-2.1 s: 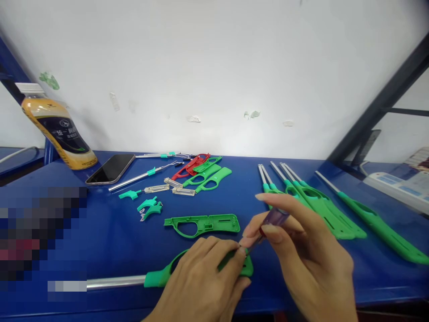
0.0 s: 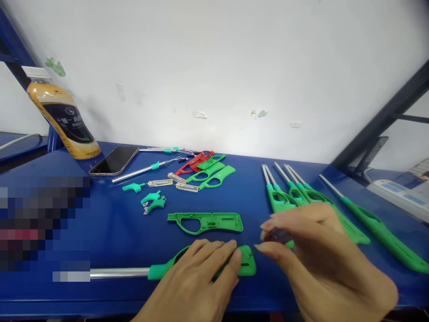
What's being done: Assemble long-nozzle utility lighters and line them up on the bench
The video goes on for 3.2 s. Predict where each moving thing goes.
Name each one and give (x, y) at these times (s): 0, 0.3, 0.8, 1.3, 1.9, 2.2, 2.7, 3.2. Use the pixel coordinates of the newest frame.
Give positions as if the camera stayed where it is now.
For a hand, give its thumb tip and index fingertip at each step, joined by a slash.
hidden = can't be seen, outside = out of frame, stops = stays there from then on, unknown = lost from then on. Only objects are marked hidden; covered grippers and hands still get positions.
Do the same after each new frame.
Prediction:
right hand: (259, 235)/(272, 218) (271, 234)/(267, 218) (270, 233)/(277, 214) (262, 237)/(279, 215) (278, 235)/(270, 208) (267, 233)/(274, 210) (274, 234)/(272, 212) (277, 237)/(266, 216)

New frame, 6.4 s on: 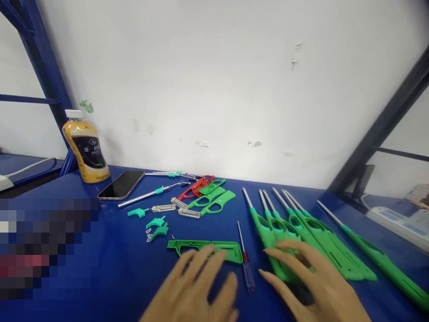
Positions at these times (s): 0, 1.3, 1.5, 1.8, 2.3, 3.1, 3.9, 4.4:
open green handle half-shell: (204, 248) (204, 248) (204, 248) (204, 248) (204, 248) (204, 248) (206, 250) (199, 283)
metal nozzle tube with teal collar and wires: (158, 191) (158, 191) (158, 191) (158, 191) (136, 200) (163, 189) (169, 177) (161, 215)
right hand: (269, 270)/(266, 252) (221, 212)/(216, 200) unknown

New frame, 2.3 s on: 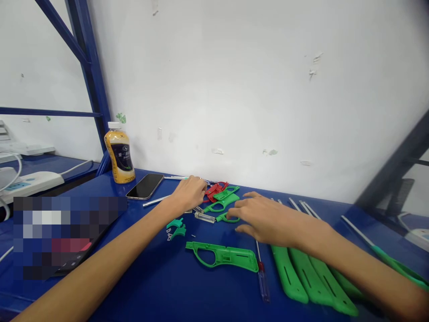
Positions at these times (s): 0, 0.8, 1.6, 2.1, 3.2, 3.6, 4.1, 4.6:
open green handle half-shell: (222, 255) (222, 255) (221, 254) (215, 286) (222, 299) stops
metal nozzle tube with teal collar and wires: (160, 200) (181, 192) (187, 181) (189, 214) (169, 282) (170, 287) (172, 289) (173, 289)
left hand: (209, 195)/(206, 187) (187, 187)/(185, 179) (189, 189)/(188, 180) (185, 217)/(198, 210) (164, 280)/(182, 267) (165, 281)/(182, 275) (162, 283)/(185, 280) (159, 284)/(188, 272)
right hand: (237, 233)/(231, 226) (228, 254)/(232, 243) (238, 262)/(236, 248) (234, 298)/(229, 285) (247, 308)/(231, 284) (248, 311)/(233, 270) (246, 309)/(230, 281) (246, 304)/(228, 278)

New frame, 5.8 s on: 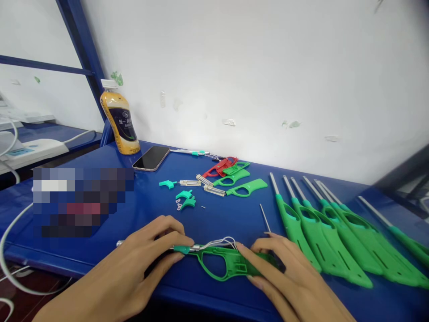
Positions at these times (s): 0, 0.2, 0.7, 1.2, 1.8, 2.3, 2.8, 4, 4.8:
metal nozzle tube with teal collar and wires: (181, 250) (186, 252) (184, 251) (180, 245) (177, 244) (177, 242) (175, 242) (178, 243) (180, 246)
left hand: (180, 250)/(194, 246) (179, 247)/(193, 252) (177, 245)/(198, 245) (173, 248)/(198, 246) (168, 251)/(196, 251) (169, 248)/(192, 253) stops
right hand: (258, 271)/(239, 248) (258, 270)/(239, 241) (260, 274)/(241, 246) (260, 274)/(241, 245) (260, 272)/(241, 243) (262, 273)/(242, 244) (261, 270)/(244, 239) (252, 244)/(240, 243) (246, 262)/(242, 270)

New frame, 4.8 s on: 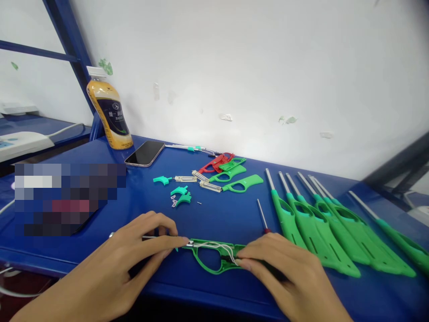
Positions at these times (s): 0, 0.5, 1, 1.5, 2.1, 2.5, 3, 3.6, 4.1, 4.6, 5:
open green handle half-shell: (227, 256) (226, 257) (226, 256) (227, 256) (229, 256) (230, 259) (232, 266) (233, 268) (233, 269) (230, 265) (230, 265)
metal nozzle tube with teal collar and wires: (174, 243) (174, 244) (174, 243) (171, 242) (171, 241) (180, 242) (135, 247) (140, 245) (140, 242) (152, 228) (152, 229)
teal plastic trigger: (184, 199) (184, 199) (184, 199) (184, 199) (194, 211) (218, 257) (222, 258) (224, 264) (224, 263) (221, 259) (221, 258)
left hand: (164, 245)/(191, 240) (165, 247)/(189, 240) (164, 246)/(190, 239) (173, 213)/(180, 208) (183, 204)/(180, 210) (188, 246)/(202, 257) (201, 246)/(211, 255) (214, 258)/(210, 266) (209, 252)/(212, 261) (187, 242)/(214, 251) (186, 246)/(212, 248)
right hand: (241, 257)/(237, 266) (244, 262)/(233, 263) (244, 260)/(231, 263) (244, 261)/(233, 263) (246, 261)/(235, 262) (246, 258)/(237, 265) (244, 263)/(238, 265) (242, 264)/(244, 271) (241, 265)/(242, 274) (242, 270)/(235, 275) (246, 266)/(239, 272)

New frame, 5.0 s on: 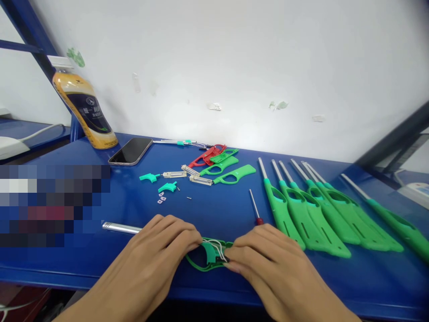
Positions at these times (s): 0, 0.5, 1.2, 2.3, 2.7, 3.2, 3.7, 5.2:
left hand: (174, 244)/(202, 244) (170, 244)/(200, 240) (178, 248)/(206, 243) (185, 250)/(205, 250) (179, 247)/(203, 249) (176, 245)/(208, 244) (197, 256)/(207, 256) (192, 257)/(205, 254)

